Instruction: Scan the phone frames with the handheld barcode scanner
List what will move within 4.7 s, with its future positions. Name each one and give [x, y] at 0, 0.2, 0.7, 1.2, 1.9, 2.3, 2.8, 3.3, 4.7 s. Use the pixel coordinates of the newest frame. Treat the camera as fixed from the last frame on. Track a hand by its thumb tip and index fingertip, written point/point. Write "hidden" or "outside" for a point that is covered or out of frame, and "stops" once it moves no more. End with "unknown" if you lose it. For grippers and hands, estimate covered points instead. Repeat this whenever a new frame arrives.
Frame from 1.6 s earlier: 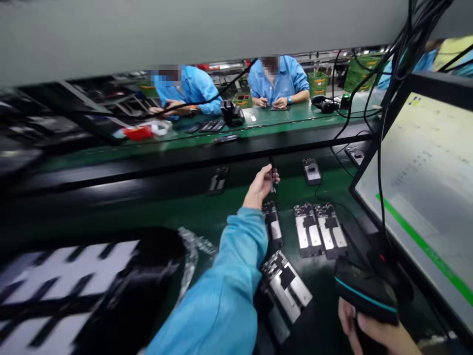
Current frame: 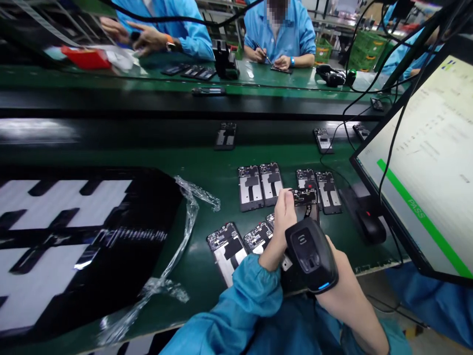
black handheld barcode scanner: [312, 254] [307, 243] [325, 260] [348, 281] [362, 299] [368, 305] [376, 317] [383, 330] [381, 322]
black phone frame: [302, 205] [302, 202] [299, 208] [306, 218] [322, 231] [321, 233] [316, 240] [317, 247] [325, 244]
left hand: [292, 191]/[296, 194] [290, 194]/[292, 196] [290, 199]/[290, 204] [297, 204]/[291, 203] [317, 222]/[299, 211] [313, 223]/[297, 211] [308, 227]/[289, 214] [308, 224]/[287, 209] [317, 230]/[301, 213]
right hand: [307, 271]/[306, 254] [300, 258]/[299, 242] [309, 274]/[309, 251] [323, 303]/[325, 269] [336, 319]/[338, 291] [342, 331]/[346, 287] [354, 346]/[354, 297] outside/[359, 337] [360, 354]/[362, 350]

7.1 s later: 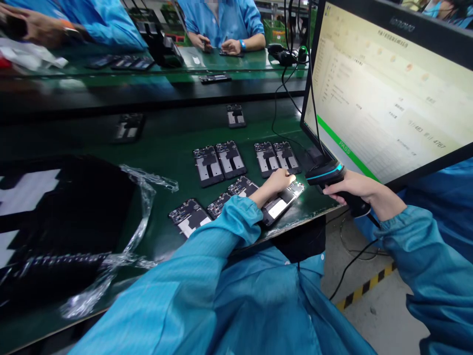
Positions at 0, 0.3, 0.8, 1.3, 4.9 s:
black handheld barcode scanner: [327, 175] [320, 175] [317, 173] [318, 172] hidden
black phone frame: [283, 201] [285, 203] [283, 204] [285, 203] [299, 209]
left hand: [294, 179]/[290, 184] [298, 180]/[293, 183] [295, 177]/[291, 181] [298, 178]/[295, 181] outside

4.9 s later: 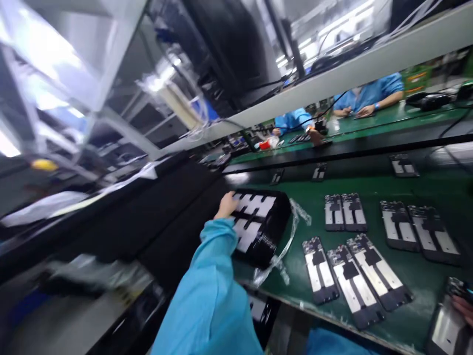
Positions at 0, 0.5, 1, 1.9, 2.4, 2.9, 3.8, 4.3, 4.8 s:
black phone frame: [451, 320] [451, 320] [451, 320] [466, 328] hidden hidden [402, 177] stops
black phone frame: [404, 166] [404, 166] [404, 166] [404, 166] [416, 156] [377, 188] [419, 268] [436, 272] [424, 255]
flat grey phone battery: hidden [313, 192] [406, 249] [442, 334] hidden hidden hidden hidden hidden
left hand: [246, 185]/[241, 179] [338, 200]/[342, 193] [403, 243]/[404, 229] [424, 280]/[413, 259] [424, 158]/[402, 157] [367, 184]/[379, 180] [424, 245]/[418, 248] [419, 242]/[421, 248] [412, 240]/[414, 257]

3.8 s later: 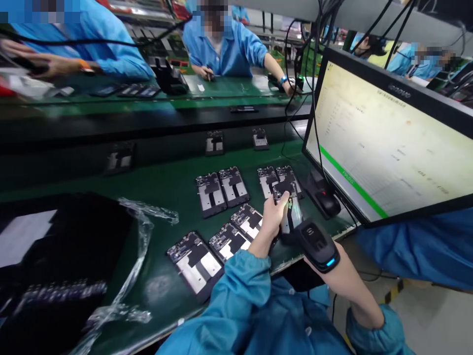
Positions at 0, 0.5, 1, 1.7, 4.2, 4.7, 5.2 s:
black handheld barcode scanner: [316, 245] [314, 239] [309, 230] [329, 236] hidden [320, 207] [321, 218]
black phone frame: [288, 209] [297, 207] [290, 199] [297, 209] [305, 235] stops
flat grey phone battery: hidden hidden hidden hidden outside [160, 236] [254, 194]
left hand: [290, 192]/[288, 196] [287, 191]/[290, 194] [283, 191]/[285, 203] [289, 197]/[287, 209] outside unknown
right hand: [308, 260]/[308, 246] [306, 252]/[304, 235] [297, 241]/[299, 227] [311, 251]/[318, 252] unknown

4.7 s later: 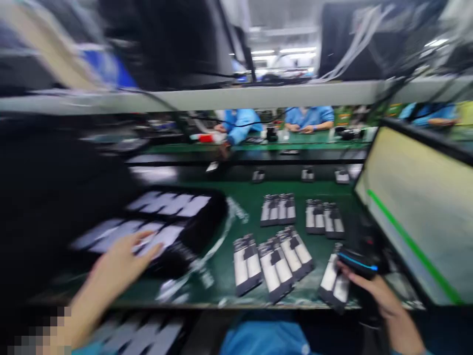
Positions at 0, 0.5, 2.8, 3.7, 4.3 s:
black handheld barcode scanner: [359, 256] [359, 270] hidden [321, 257] [302, 236]
black phone frame: [307, 175] [307, 175] [312, 179] [310, 225] [307, 218]
flat grey phone battery: [237, 226] [298, 219] hidden hidden hidden
right hand: [348, 276]/[343, 265] [351, 286]/[346, 266] unknown

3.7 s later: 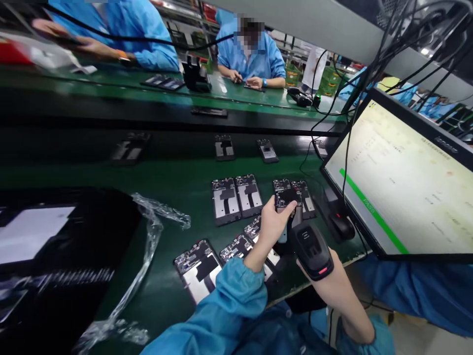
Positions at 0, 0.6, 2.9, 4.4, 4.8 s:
black handheld barcode scanner: [312, 249] [291, 237] [361, 244] [355, 235] [357, 238]
black phone frame: [287, 212] [284, 207] [306, 238] [307, 247] [307, 248]
left hand: [295, 200]/[290, 198] [270, 199]/[272, 214] [314, 213]/[309, 220] [320, 228]/[313, 233] [321, 228]/[314, 234]
right hand: [302, 263]/[301, 252] [279, 253]/[279, 242] [347, 264]/[358, 281] [355, 256]/[350, 251] [356, 258]/[352, 252]

